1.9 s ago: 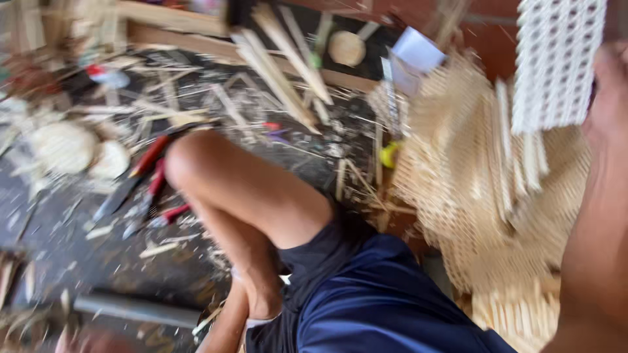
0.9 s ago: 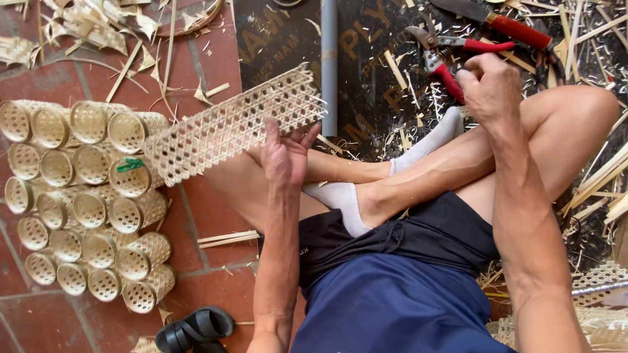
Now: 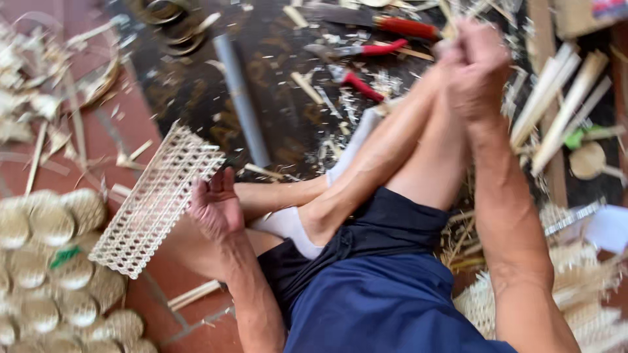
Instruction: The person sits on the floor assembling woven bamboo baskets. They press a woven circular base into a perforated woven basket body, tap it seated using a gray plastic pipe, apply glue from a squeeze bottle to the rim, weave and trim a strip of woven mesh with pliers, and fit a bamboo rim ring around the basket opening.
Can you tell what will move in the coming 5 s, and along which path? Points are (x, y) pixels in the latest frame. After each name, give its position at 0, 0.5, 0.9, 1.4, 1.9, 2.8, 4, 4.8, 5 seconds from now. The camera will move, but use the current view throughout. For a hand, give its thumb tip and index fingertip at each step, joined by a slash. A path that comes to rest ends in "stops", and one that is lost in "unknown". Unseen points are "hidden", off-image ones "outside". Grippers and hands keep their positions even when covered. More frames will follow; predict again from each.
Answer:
woven bamboo mesh strip: (157, 201) (270, 105) (324, 102) (335, 109) (332, 120) (351, 144) (262, 122) (148, 201) (246, 232)
dark metal scissors: hidden (484, 163) (489, 185) (481, 178) (482, 185) (485, 166) hidden hidden hidden
gray plastic pipe: (241, 100) (241, 100) (241, 100) (241, 100) (241, 100) (241, 100) (241, 100) (234, 31) (241, 22)
left hand: (192, 183)/(196, 179) (308, 123)/(314, 116) (385, 125)/(383, 118) (439, 132)/(431, 104) (434, 143)/(434, 125) (440, 165)/(438, 142) (319, 134)/(325, 137) (213, 169)/(225, 167) (208, 182)/(188, 173)
right hand: (456, 49)/(456, 33) (473, 188)/(495, 174) (478, 201)/(499, 189) (438, 198)/(450, 167) (453, 203)/(458, 164) (448, 195)/(449, 188) (461, 218)/(470, 200) (255, 76)/(252, 62) (230, 107)/(224, 140)

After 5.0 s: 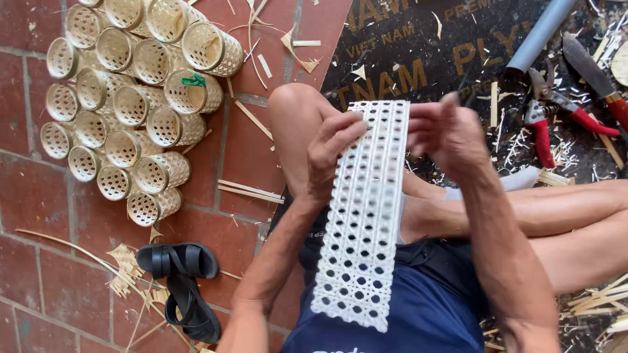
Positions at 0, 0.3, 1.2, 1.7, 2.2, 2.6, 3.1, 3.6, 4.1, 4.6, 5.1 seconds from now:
woven bamboo mesh strip: (365, 211) (355, 204) (305, 175) (328, 196) (342, 208) (336, 210) (340, 207) (357, 176) (319, 141) (297, 155) (299, 161)
left hand: (368, 144)/(363, 124) (299, 131)/(307, 113) (287, 155)/(289, 142) (311, 198)/(309, 184) (305, 217)/(289, 198) (317, 229)/(321, 222) (329, 237)/(330, 230) (350, 220)/(341, 210) (313, 174)/(313, 177) (310, 192)/(255, 161) (319, 178)/(279, 144)
right hand: (445, 98)/(406, 118) (356, 119)/(354, 113) (326, 168)/(326, 147) (344, 191)/(340, 189) (351, 201)/(353, 204) (352, 214)/(351, 214) (363, 226)/(360, 225) (378, 210)/(367, 201) (357, 159)/(352, 153) (317, 166)/(320, 169) (306, 183)/(310, 183)

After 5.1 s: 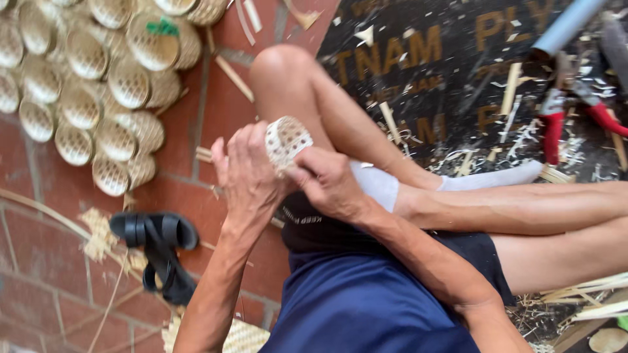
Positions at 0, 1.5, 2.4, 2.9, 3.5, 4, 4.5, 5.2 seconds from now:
woven bamboo mesh strip: (286, 143) (352, 133) (327, 168) (326, 178) (335, 158) (355, 164) (326, 161) (298, 173)
bamboo rim ring: hidden (479, 105) (335, 161) (326, 174) (345, 138) (355, 128) (322, 145) (301, 163)
left hand: (308, 162)/(264, 123) (368, 177)/(334, 99) (334, 198)/(311, 149) (331, 208)/(307, 169) (350, 203)/(309, 115) (345, 219)/(331, 151) (324, 199)/(289, 131) (325, 201)/(260, 144)
right hand: (293, 168)/(297, 168) (534, 95)/(508, 95) (337, 137)/(335, 118) (340, 142)/(332, 146) (356, 161)/(360, 142) (388, 126)/(376, 120) (346, 139)/(339, 125) outside/(436, 9)

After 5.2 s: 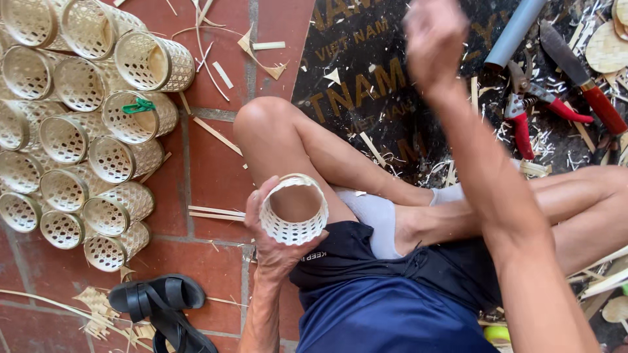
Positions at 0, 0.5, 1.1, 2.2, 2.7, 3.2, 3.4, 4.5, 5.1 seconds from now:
woven bamboo mesh strip: (293, 211) (291, 199) (420, 99) (415, 121) (420, 122) (415, 126) (415, 126) (416, 130) (405, 128)
bamboo rim ring: (294, 200) (290, 188) (414, 107) (413, 124) (416, 125) (410, 128) (410, 128) (412, 134) (402, 133)
bamboo rim ring: hidden hidden (479, 97) (417, 115) (423, 116) (418, 124) (418, 124) (417, 126) (408, 122)
left hand: (325, 235)/(254, 195) (328, 216)/(259, 186) (433, 136)/(401, 73) (397, 109)/(397, 100) (421, 99)/(421, 80) (399, 94)/(403, 84) (383, 106)/(378, 113) (392, 125)/(392, 117) (397, 142)/(380, 109)

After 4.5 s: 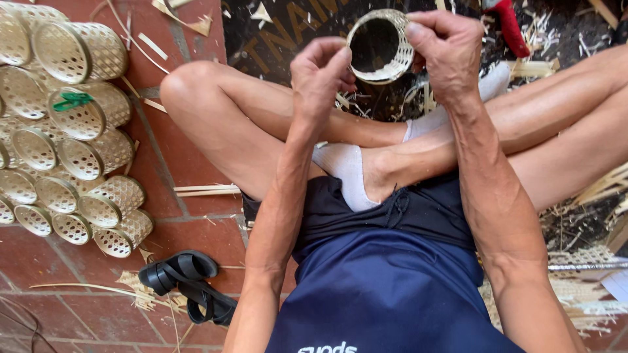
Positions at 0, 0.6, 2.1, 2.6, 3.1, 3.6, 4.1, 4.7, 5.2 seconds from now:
woven bamboo mesh strip: (380, 47) (364, 47) (373, 68) (374, 72) (372, 66) (373, 72) (368, 76) (364, 74) (376, 187)
bamboo rim ring: (376, 53) (362, 55) (372, 76) (372, 82) (370, 76) (370, 81) (366, 84) (375, 39) (405, 163)
bamboo rim ring: (381, 41) (366, 39) (376, 56) (375, 64) (372, 58) (375, 66) (369, 69) (352, 103) (342, 211)
left hand: (347, 48)/(348, 38) (354, 67)/(328, 31) (373, 22)/(366, 24) (360, 25)/(361, 28) (378, 21)/(366, 23) (374, 35)/(357, 39) (369, 37)/(358, 40) (316, 72)/(322, 54) (331, 157)/(335, 144)
right hand: (407, 24)/(405, 19) (388, 38)/outside (374, 57)/(375, 29) unknown

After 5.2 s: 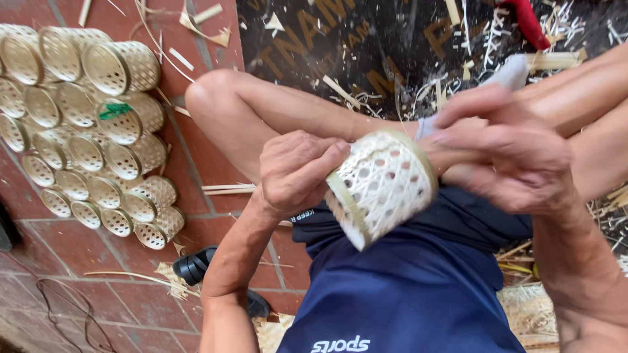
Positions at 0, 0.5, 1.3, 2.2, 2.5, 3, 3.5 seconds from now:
woven bamboo mesh strip: (381, 186) (390, 253) (323, 160) (378, 83) (383, 81) (384, 80) (384, 63)
bamboo rim ring: (410, 163) (441, 254) (318, 158) (378, 90) (381, 88) (384, 87) (382, 70)
bamboo rim ring: (347, 210) (339, 255) (266, 166) (377, 72) (382, 71) (385, 73) (385, 57)
left hand: (337, 157)/(337, 145) (362, 206)/(362, 191) (349, 156)/(368, 149) (352, 51)/(351, 53) (357, 51)/(353, 59) (363, 55)/(356, 61) (354, 38)/(350, 51)
right hand: (451, 169)/(448, 127) (394, 220)/(393, 198) (434, 150)/(433, 115) (373, 56)/(381, 51) (377, 51)/(378, 47) (395, 65)/(397, 59) (391, 82)/(396, 44)

